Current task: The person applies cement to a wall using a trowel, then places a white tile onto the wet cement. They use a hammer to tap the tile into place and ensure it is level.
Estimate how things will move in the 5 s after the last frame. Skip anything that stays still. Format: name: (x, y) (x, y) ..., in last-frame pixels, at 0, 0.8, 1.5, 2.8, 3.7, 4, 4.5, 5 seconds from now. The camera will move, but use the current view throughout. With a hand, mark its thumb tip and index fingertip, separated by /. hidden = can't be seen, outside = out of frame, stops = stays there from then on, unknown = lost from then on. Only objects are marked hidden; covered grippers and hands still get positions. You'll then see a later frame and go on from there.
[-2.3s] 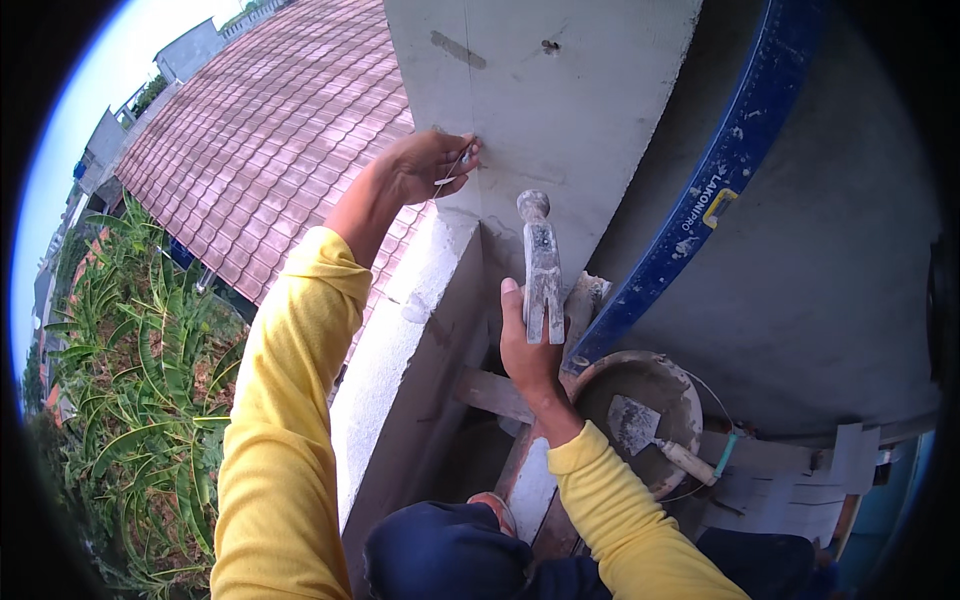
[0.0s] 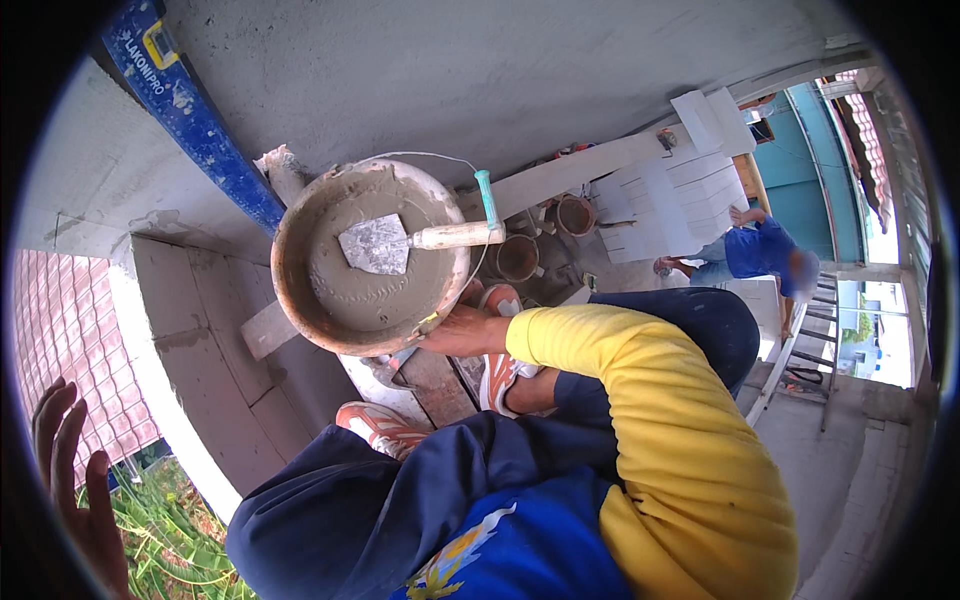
right hand: (427, 340)/(408, 331) (613, 240)/(601, 214) (606, 212)/(598, 192) (539, 161)/(538, 150) (566, 203)/(563, 196) (559, 226)/(561, 224) (548, 297)/(553, 304) (535, 309)/(539, 317)

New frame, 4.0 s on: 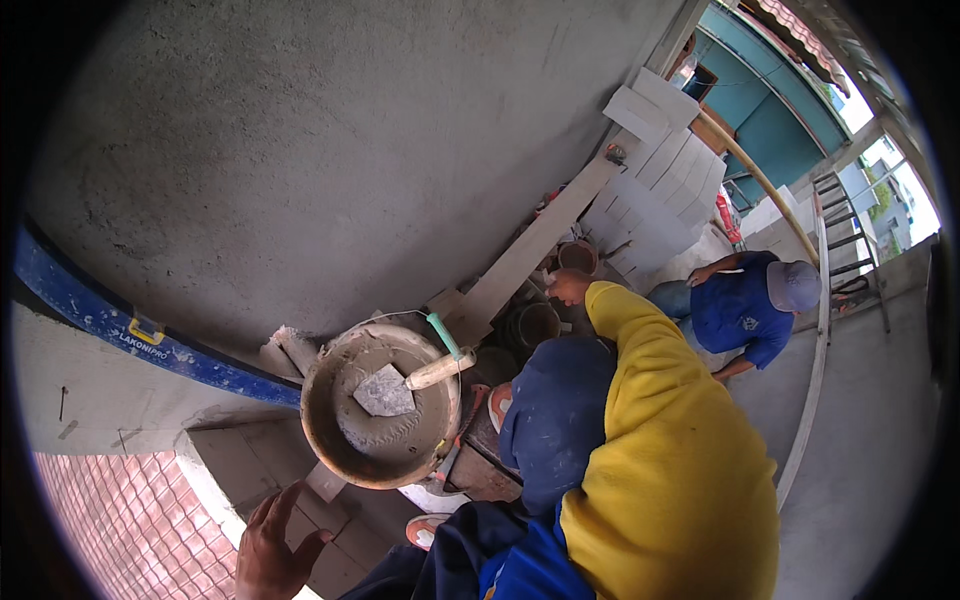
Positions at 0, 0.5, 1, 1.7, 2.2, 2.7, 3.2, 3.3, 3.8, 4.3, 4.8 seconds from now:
left hand: (329, 545)/(298, 488) (296, 533)/(276, 480) (279, 529)/(261, 486) (273, 528)/(258, 488) (274, 530)/(256, 489) (271, 530)/(256, 490) (275, 533)/(257, 491) (278, 533)/(258, 489) (272, 528)/(267, 511) outside outside
right hand: (546, 294)/(549, 290) (567, 359)/(575, 362) (561, 374)/(568, 379) (562, 381)/(569, 387) (569, 382)/(574, 387) (574, 384)/(578, 388) (572, 382)/(575, 386) (577, 382)/(579, 384) (582, 366)/(579, 362) (619, 424)/(615, 428) (659, 564)/(660, 560)

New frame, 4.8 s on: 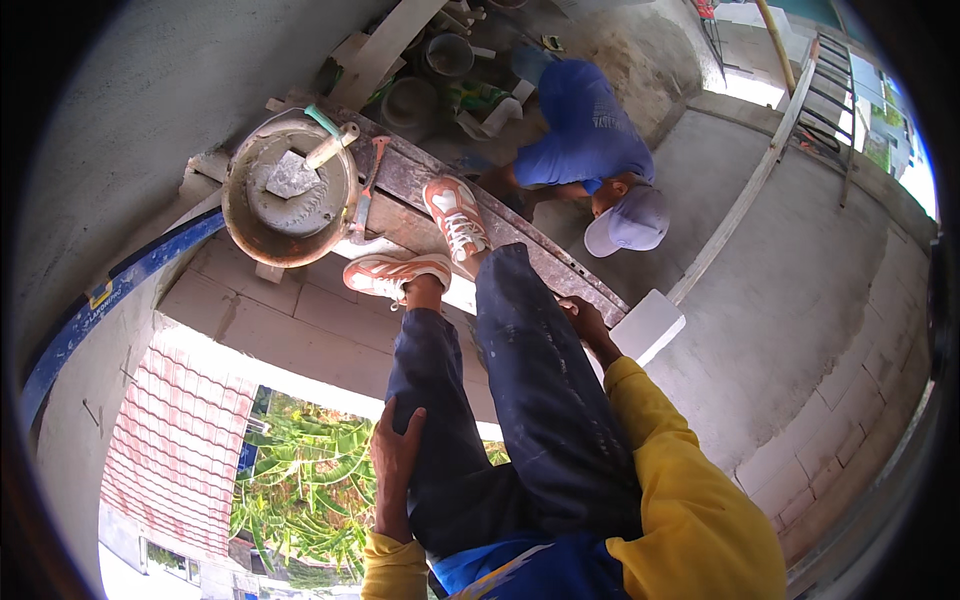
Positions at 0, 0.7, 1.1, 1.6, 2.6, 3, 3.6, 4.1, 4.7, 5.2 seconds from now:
orange-stained water bucket: (445, 57) (445, 57) (445, 57) (445, 57) (445, 57) (445, 57) (498, 141) (512, 212) (402, 368) (278, 432)
left hand: (422, 413)/(390, 400) (505, 387)/(459, 384) (509, 384)/(464, 382) (502, 385)/(454, 381) (496, 390)/(449, 384) (498, 396)/(451, 388) (494, 364)/(459, 353) (509, 280)/(473, 269) (460, 429)/(429, 415) (355, 491)/(331, 476)
right hand: (558, 308)/(560, 302) (551, 305)/(551, 297) (556, 282)/(554, 280) (548, 272)/(546, 270) (574, 210)/(575, 206) (569, 175)/(572, 178) (532, 166)/(536, 160) (576, 238)/(579, 209) (408, 430)/(390, 417) (201, 506)/(209, 523)

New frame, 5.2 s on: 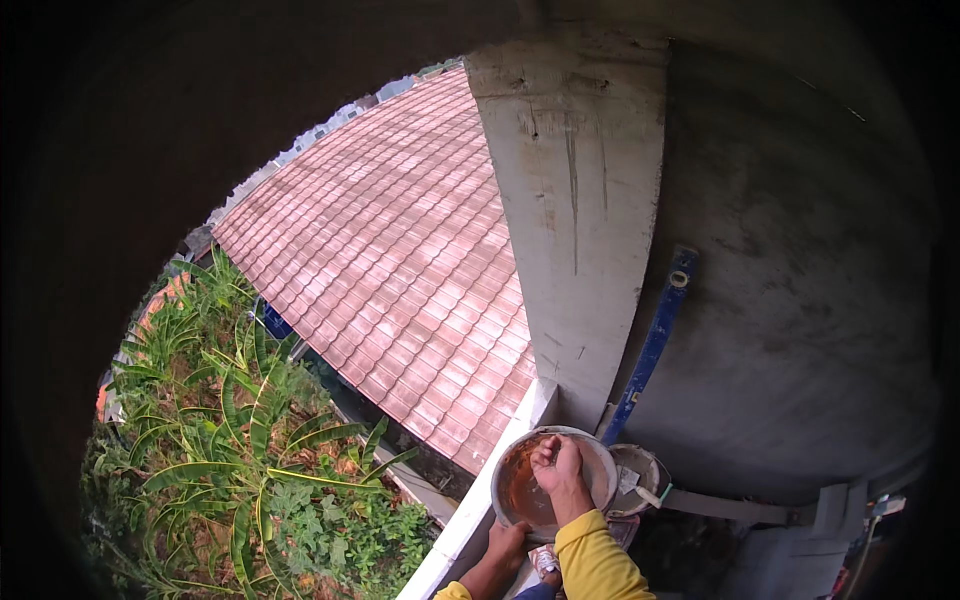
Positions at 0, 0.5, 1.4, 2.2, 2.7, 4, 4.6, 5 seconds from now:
orange-stained water bucket: (552, 483) (508, 422) (500, 387) (482, 388) (476, 401) (434, 511) outside outside
left hand: (529, 526)/(524, 510) (510, 507)/(505, 494) (515, 504)/(504, 488) (518, 494)/(505, 477) (514, 502)/(499, 487) (501, 583)/(481, 574) outside outside
right hand: (554, 428)/(551, 431) (513, 358)/(509, 351) (529, 420)/(525, 420) (535, 406)/(529, 406) (544, 287)/(531, 283) (600, 416)/(597, 413) outside outside

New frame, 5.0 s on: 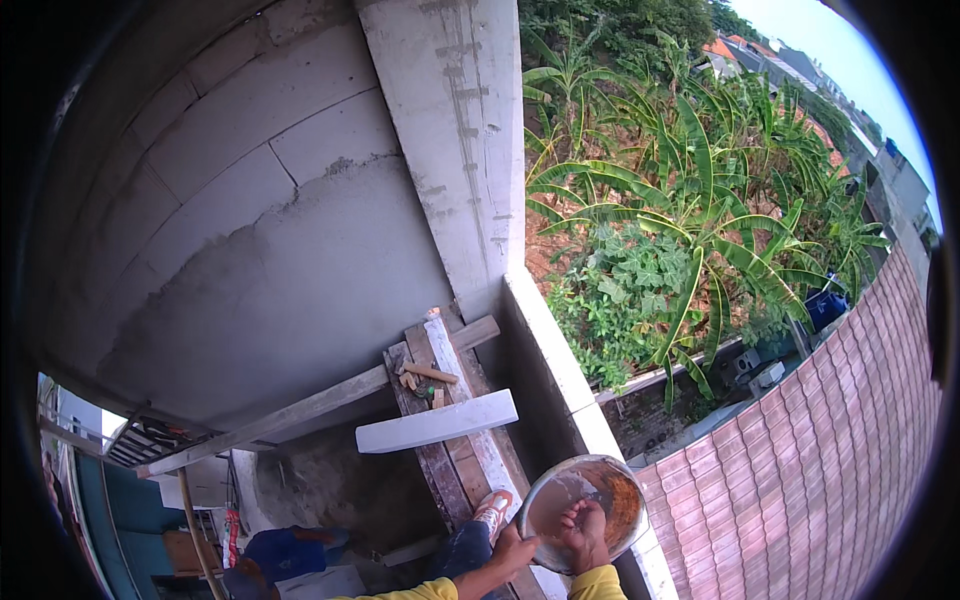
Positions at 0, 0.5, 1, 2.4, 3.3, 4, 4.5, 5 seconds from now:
orange-stained water bucket: (582, 513) (500, 391) (515, 403) (499, 333) (507, 333) (507, 346) (514, 358) (502, 362)
left hand: (536, 538)/(531, 517) (473, 439)/(464, 423) (487, 447)/(480, 433) (472, 370)/(469, 361) (481, 367)/(475, 358) (481, 377)/(476, 366) (488, 388)/(481, 378) (476, 395)/(468, 386)
right hand: (587, 496)/(583, 497) (541, 46)/(529, 45) (532, 390)/(522, 390) (535, 159)/(527, 162) (534, 252)/(526, 254) (528, 209)/(520, 207) (533, 354)/(526, 354) (515, 334)/(512, 337)

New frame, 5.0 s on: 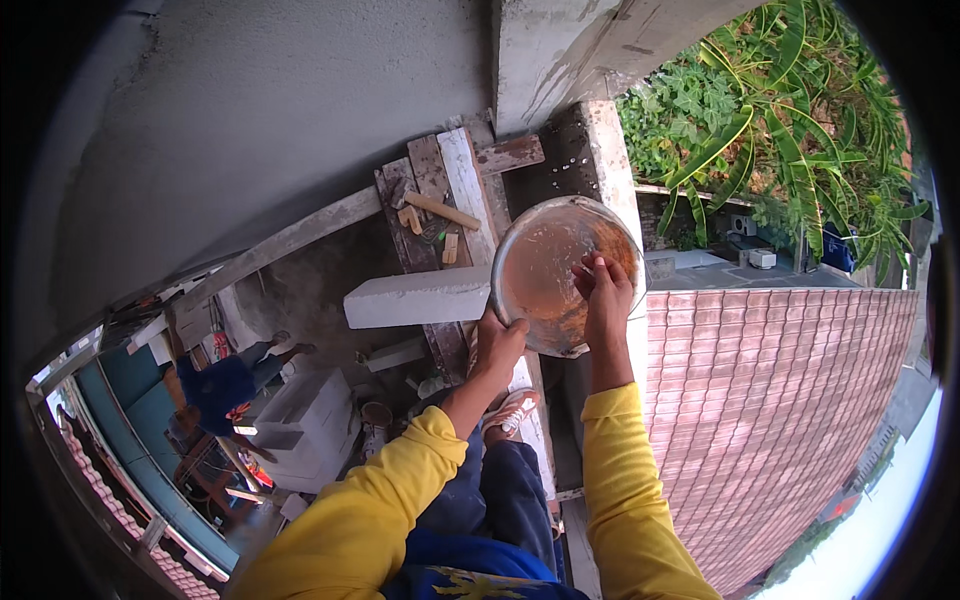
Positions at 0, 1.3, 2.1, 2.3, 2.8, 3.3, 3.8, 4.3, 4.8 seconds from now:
orange-stained water bucket: (567, 276) (450, 255) (529, 374) (526, 401) (545, 400) (527, 371) (544, 424) (541, 419) (545, 441)
left hand: (525, 325)/(511, 296) (426, 310)/(409, 286) (499, 405)/(495, 386) (492, 421)/(492, 400) (502, 410)/(503, 387) (503, 392)/(500, 368) (514, 432)/(515, 411) (516, 433)/(519, 414) (522, 446)/(526, 428)
right hand: (603, 254)/(593, 248) (513, 280)/(513, 272) (613, 189)/(610, 189) (637, 232)/(633, 225) (558, 388)/(551, 384) (640, 314)/(636, 311) (569, 428)/(566, 422) (622, 407)/(619, 410) (593, 482)/(594, 477)

